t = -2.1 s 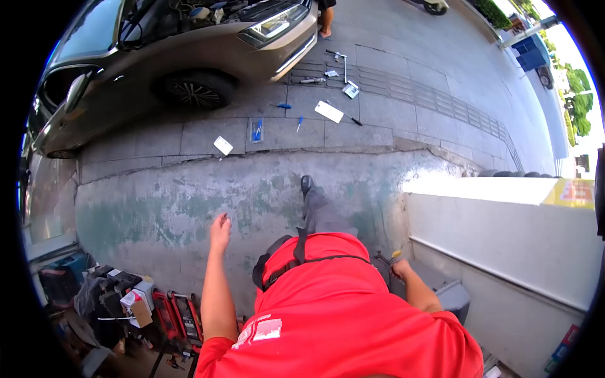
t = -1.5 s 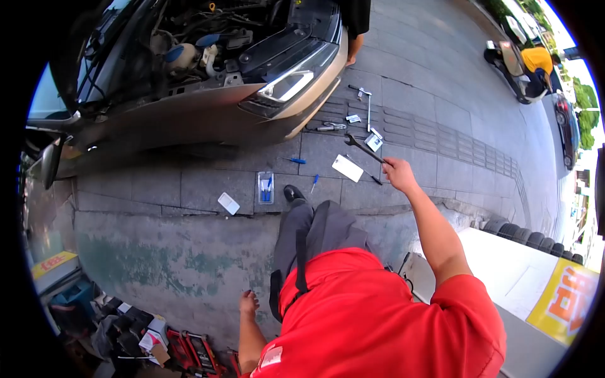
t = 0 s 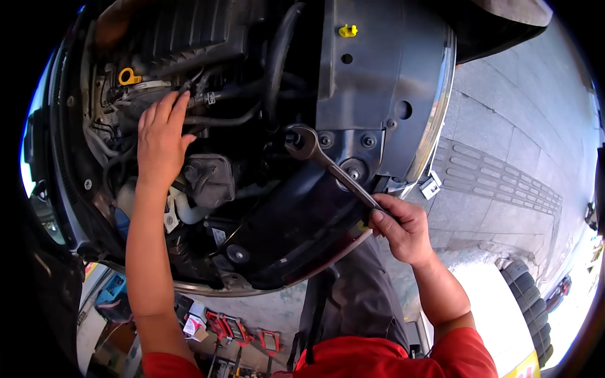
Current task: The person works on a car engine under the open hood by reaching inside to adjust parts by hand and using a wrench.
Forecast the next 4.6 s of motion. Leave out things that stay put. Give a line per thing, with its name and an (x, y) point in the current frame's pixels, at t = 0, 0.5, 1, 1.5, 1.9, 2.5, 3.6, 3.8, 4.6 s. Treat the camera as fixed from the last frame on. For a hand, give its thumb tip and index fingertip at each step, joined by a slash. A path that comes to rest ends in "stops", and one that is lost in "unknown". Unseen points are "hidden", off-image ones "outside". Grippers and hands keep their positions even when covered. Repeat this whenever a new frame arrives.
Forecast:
left hand: (188, 130)/(187, 94) (188, 111)/(177, 87) (191, 155)/(183, 132) (200, 133)/(195, 114) (206, 129)/(203, 120) (202, 123)/(198, 123) (208, 103)/(197, 114) (203, 97)/(191, 110) (203, 97)/(195, 111)
right hand: (377, 212)/(368, 201) (301, 167)/(301, 165) (256, 150)/(261, 146) (256, 144)/(260, 142) (257, 146)/(253, 139) (232, 124)/(237, 122) (229, 124)/(232, 125) (232, 126)/(235, 125) (247, 129)/(249, 125)

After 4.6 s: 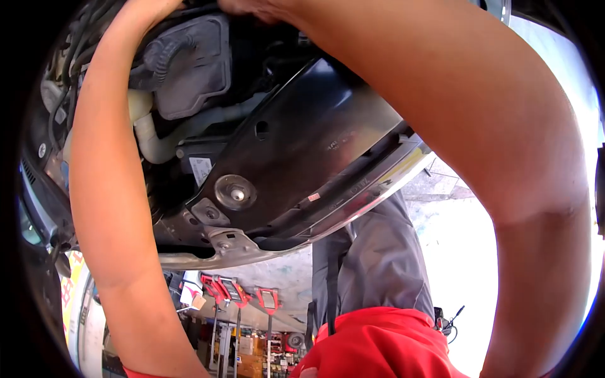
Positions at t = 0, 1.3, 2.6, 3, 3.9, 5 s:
right hand: (248, 17)/(249, 16) outside (228, 13)/(233, 11) (220, 13)/(222, 12) (217, 8)/(218, 11) outside

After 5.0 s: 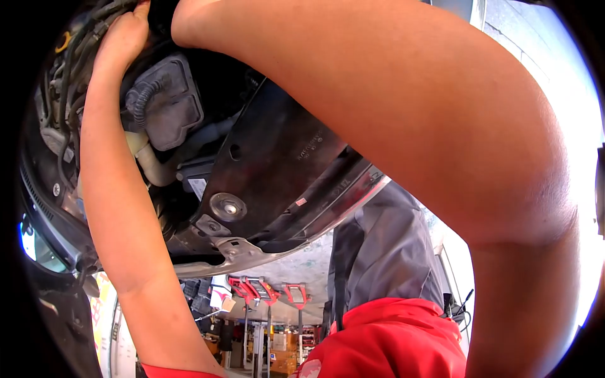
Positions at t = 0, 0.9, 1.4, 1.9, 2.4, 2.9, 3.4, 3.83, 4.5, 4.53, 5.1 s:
left hand: (149, 2)/(138, 34) outside/(137, 17) outside/(133, 22) (145, 1)/(133, 26) outside/(134, 16) outside/(130, 19) outside/(128, 18) outside/(129, 13) (146, 1)/(135, 21) stops
right hand: (198, 17)/(206, 20) (182, 41)/(189, 35) (182, 34)/(185, 33) (184, 36)/(196, 16) (189, 6)/(194, 1) (185, 41)/(190, 41) (180, 39)/(187, 37) (185, 43)/(190, 32) (176, 17)/(178, 15) (176, 17)/(178, 15) (176, 45)/(181, 41)

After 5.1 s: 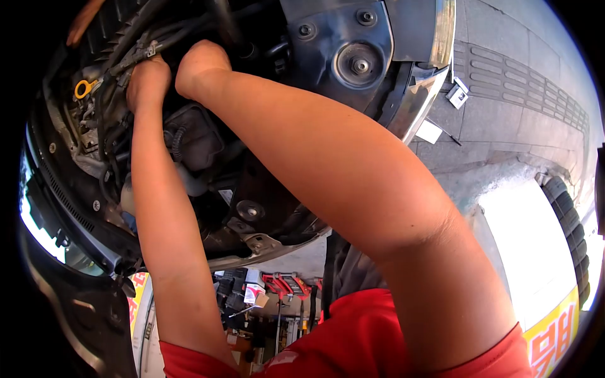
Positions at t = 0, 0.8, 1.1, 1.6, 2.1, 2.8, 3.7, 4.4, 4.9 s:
left hand: (155, 47)/(147, 66) (156, 45)/(144, 61) (155, 47)/(145, 65) (163, 81)/(154, 71) (161, 73)/(161, 67) (164, 70)/(161, 73) (192, 80)/(194, 77) (191, 79)/(198, 78) (190, 74)/(188, 87)
right hand: (191, 86)/(195, 81) (200, 91)/(203, 83) (191, 85)/(196, 79) (187, 86)/(192, 81) (215, 90)/(214, 85) (214, 66)/(215, 81) (296, 102)/(308, 98) (233, 75)/(244, 73) (215, 80)/(215, 77)

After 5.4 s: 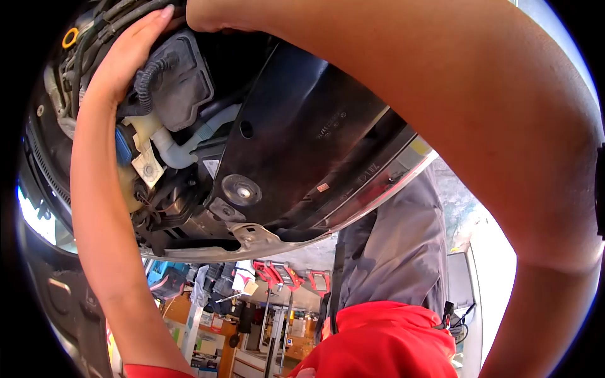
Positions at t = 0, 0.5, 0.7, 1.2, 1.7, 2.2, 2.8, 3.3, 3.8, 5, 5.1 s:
left hand: (165, 14)/(179, 15) (136, 6)/(155, 8) (137, 5)/(165, 8) unknown
right hand: (219, 13)/(227, 13) (212, 16)/(219, 18) (213, 10)/(219, 14) outside/(206, 1) outside outside outside outside (185, 7)/outside outside outside

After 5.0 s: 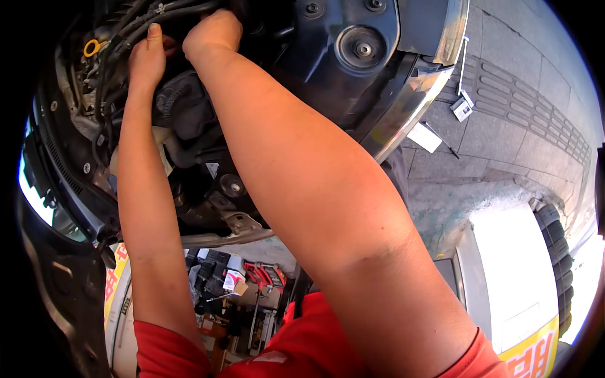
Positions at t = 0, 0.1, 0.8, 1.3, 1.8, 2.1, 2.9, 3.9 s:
right hand: (194, 29)/(202, 27) (214, 19)/(202, 32) (203, 28)/(207, 31) (202, 32)/(208, 28) (200, 31)/(205, 29) (207, 30)/(210, 29) (192, 14)/(204, 19) (191, 32)/(204, 30)

